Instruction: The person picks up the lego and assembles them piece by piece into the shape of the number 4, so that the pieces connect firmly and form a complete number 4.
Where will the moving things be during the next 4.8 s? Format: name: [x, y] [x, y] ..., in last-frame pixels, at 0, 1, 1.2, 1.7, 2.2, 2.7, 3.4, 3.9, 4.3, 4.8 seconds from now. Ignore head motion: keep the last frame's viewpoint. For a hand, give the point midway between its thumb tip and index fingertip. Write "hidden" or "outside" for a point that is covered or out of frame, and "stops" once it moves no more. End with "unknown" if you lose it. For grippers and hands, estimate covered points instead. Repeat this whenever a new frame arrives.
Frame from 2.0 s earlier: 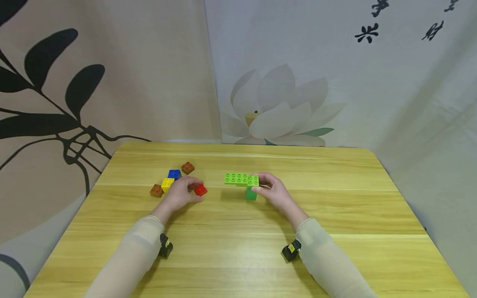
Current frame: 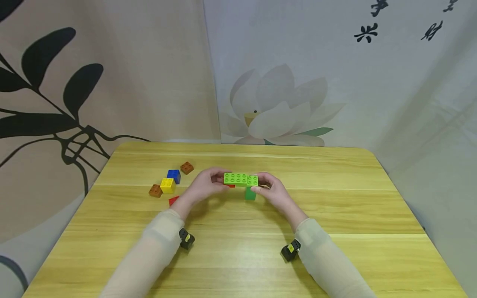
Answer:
left hand: [225, 181] [228, 177] [228, 177] [216, 174] [188, 181] [173, 190] [173, 201] [174, 203] stops

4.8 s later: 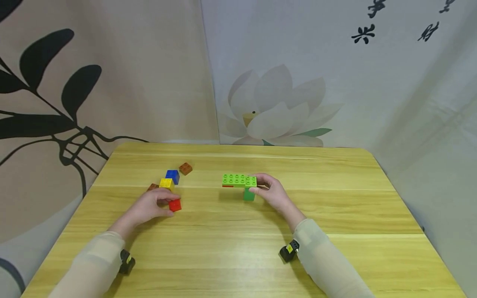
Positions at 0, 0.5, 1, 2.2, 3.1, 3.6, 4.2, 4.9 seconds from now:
red lego brick: [174, 204] [175, 205] [175, 204] [211, 185] [241, 173] [250, 176] stops
left hand: [174, 204] [174, 205] [174, 204] [208, 185] [239, 174] [247, 175] [250, 178] [249, 179]

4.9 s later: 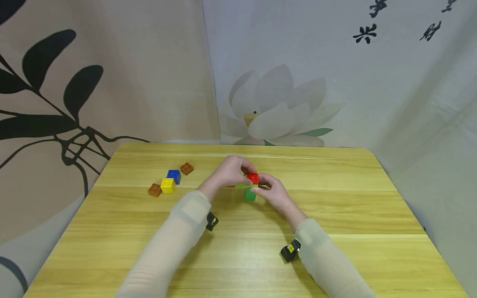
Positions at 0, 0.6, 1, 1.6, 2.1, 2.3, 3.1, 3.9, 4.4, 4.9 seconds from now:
left hand: [250, 179] [249, 180] [249, 181] [250, 181] [249, 181] [249, 181] [249, 182] [250, 181] [241, 172] [225, 170]

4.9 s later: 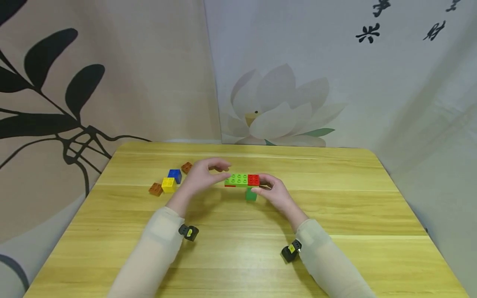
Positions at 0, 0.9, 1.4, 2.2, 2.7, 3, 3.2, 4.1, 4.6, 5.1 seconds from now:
brown lego brick: [156, 190] [156, 190] [156, 190] [155, 191] [150, 189] [155, 179] [166, 176] [190, 192] stops
left hand: [226, 170] [172, 167] [156, 179] [154, 191] [148, 187] [153, 179] [163, 176] [187, 190] [184, 185] [167, 178]

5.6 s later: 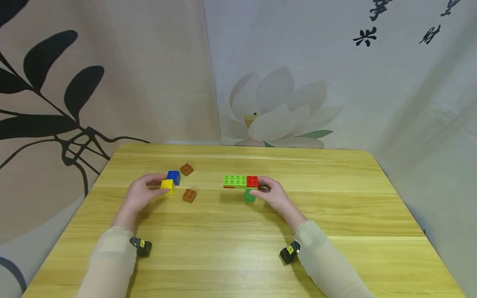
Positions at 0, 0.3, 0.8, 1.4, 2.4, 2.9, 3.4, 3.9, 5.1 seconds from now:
yellow lego brick: [168, 187] [167, 189] [181, 177] [223, 167] [252, 174] stops
left hand: [163, 184] [162, 186] [176, 175] [218, 165] [249, 171] stops

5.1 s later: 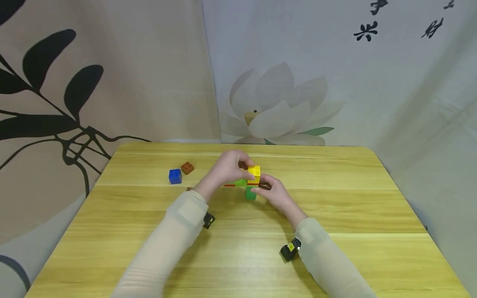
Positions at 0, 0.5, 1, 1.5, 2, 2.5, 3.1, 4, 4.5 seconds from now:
blue lego brick: [175, 176] [175, 176] [175, 176] [175, 176] [175, 176] [175, 176] [175, 178] [214, 173] [224, 170]
left hand: [250, 173] [250, 172] [229, 166] [197, 161] [173, 162] [169, 171] [170, 176] [210, 171] [221, 168]

